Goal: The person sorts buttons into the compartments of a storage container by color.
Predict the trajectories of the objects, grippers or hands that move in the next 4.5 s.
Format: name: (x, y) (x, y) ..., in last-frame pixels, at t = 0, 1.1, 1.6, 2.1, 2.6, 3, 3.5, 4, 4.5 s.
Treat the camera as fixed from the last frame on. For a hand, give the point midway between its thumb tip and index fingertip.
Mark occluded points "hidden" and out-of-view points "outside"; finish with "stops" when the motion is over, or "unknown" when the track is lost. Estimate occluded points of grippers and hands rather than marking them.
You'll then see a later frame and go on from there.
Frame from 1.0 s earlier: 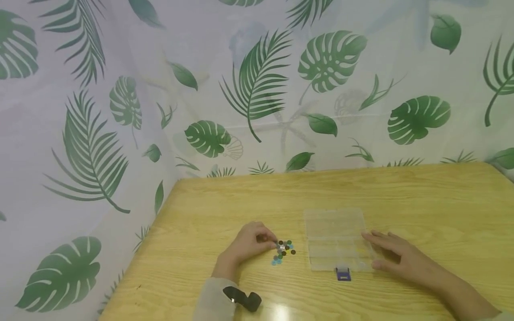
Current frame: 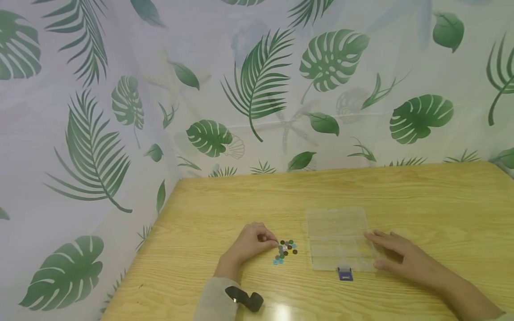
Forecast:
gray button: (278, 244) (290, 236) (308, 235) (325, 237) (342, 240) (346, 249) stops
left hand: (284, 236) (294, 229) (310, 228) (326, 230) (342, 232) (346, 234) (338, 231) (315, 231) (297, 232)

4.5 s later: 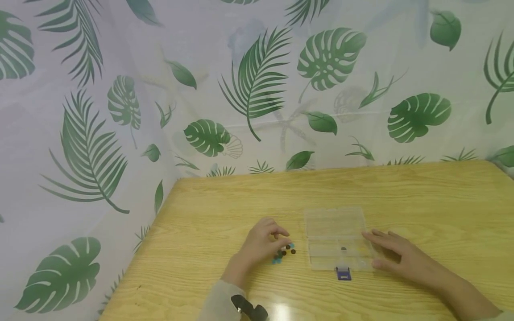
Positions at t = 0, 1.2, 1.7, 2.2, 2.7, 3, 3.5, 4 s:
light blue button: (275, 261) (274, 262) (275, 262) (275, 261) (274, 261) (274, 260) (280, 253) (295, 246)
left hand: (295, 232) (282, 256) (281, 256) (281, 256) (280, 255) (279, 253) (284, 245) (298, 239)

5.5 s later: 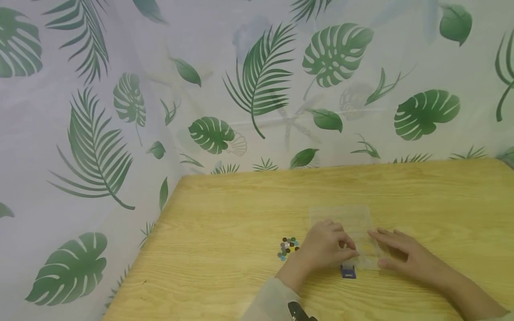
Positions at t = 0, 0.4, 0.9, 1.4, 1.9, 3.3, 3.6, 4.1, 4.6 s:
gray button: (279, 254) (279, 254) (279, 254) (279, 254) (279, 254) (280, 252) (280, 250) (280, 244) (286, 241)
left hand: (356, 243) (351, 240) (337, 240) (311, 232) (295, 231) (286, 244) (285, 242) (285, 238) (291, 235)

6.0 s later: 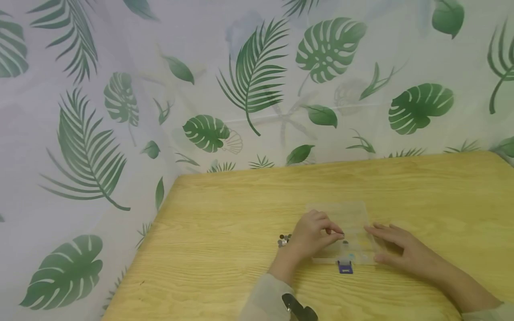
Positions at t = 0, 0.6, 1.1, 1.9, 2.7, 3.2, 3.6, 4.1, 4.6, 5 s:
gray button: (344, 236) (346, 247) stops
light blue button: (280, 255) (280, 255) (280, 255) (280, 255) (283, 257) (285, 257) (286, 258) (287, 251) (297, 246) (314, 245)
left hand: (343, 230) (341, 231) (320, 231) (291, 243) (287, 248) (290, 249) (291, 249) (291, 242) (301, 240) (315, 238)

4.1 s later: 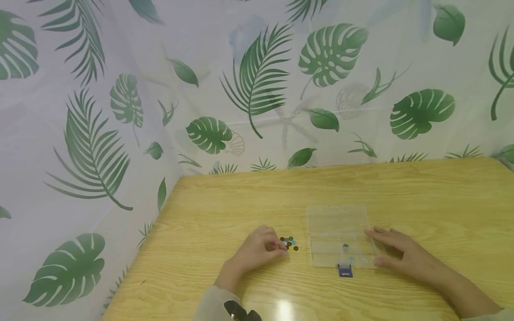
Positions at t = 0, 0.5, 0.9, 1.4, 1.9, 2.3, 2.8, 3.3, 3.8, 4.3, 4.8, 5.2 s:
light blue button: (288, 253) (298, 249) (314, 248) (335, 246) (350, 249) (352, 255) stops
left hand: (292, 244) (301, 242) (315, 241) (335, 238) (349, 241) (347, 241) (330, 237) (303, 230) (291, 228) stops

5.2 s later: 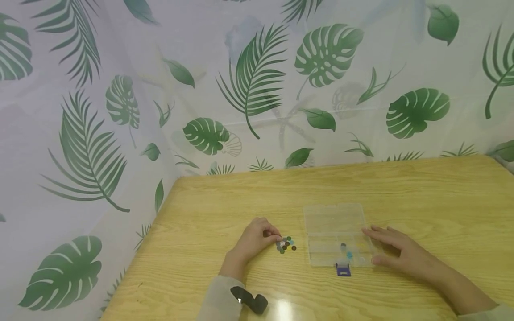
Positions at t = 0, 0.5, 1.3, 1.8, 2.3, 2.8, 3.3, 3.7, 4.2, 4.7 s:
dark brown button: (282, 239) (282, 239) (307, 233) (319, 238) (318, 244) stops
left hand: (287, 231) (288, 232) (310, 229) (321, 233) (318, 233) (304, 234) (288, 231) (285, 235) stops

